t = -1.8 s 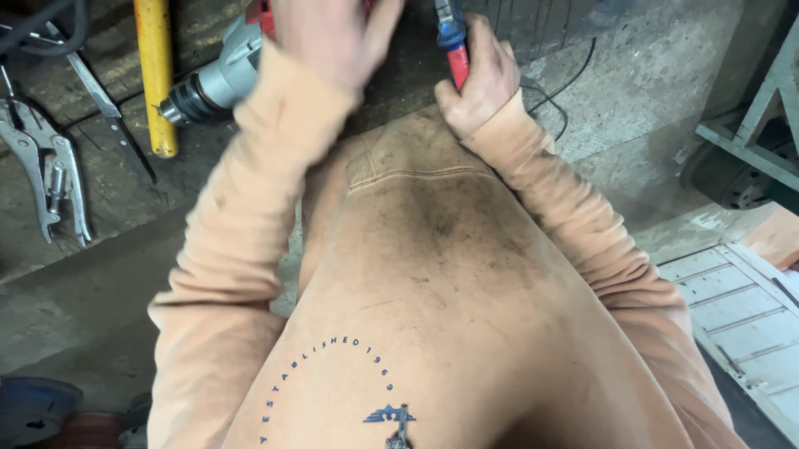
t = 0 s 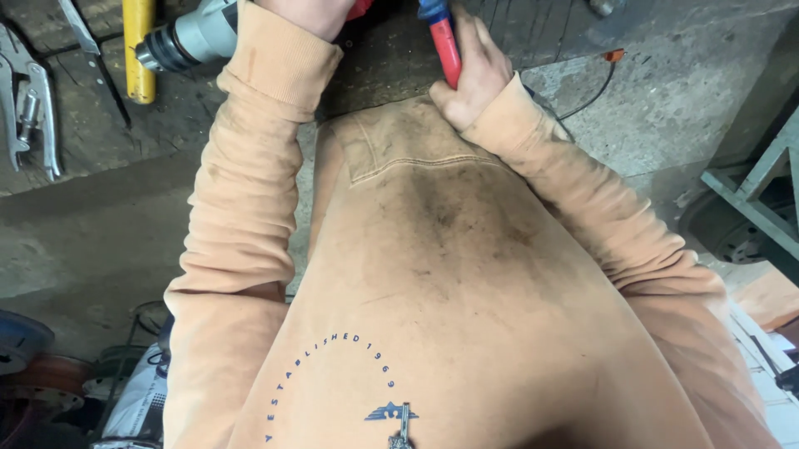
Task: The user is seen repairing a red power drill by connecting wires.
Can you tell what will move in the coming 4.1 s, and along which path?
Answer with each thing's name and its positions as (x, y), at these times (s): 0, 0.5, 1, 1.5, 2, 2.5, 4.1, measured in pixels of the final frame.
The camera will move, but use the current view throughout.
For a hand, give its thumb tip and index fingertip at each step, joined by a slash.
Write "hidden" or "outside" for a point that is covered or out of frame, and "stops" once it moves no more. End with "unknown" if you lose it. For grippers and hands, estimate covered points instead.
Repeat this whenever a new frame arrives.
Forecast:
red and blue handled pliers: (439, 25) (444, 25) (451, 22) (438, 21) (415, 35) (417, 34) (429, 30)
right hand: (442, 80)/outside (451, 78)/outside (457, 74)/(468, 10) (441, 76)/outside outside outside unknown

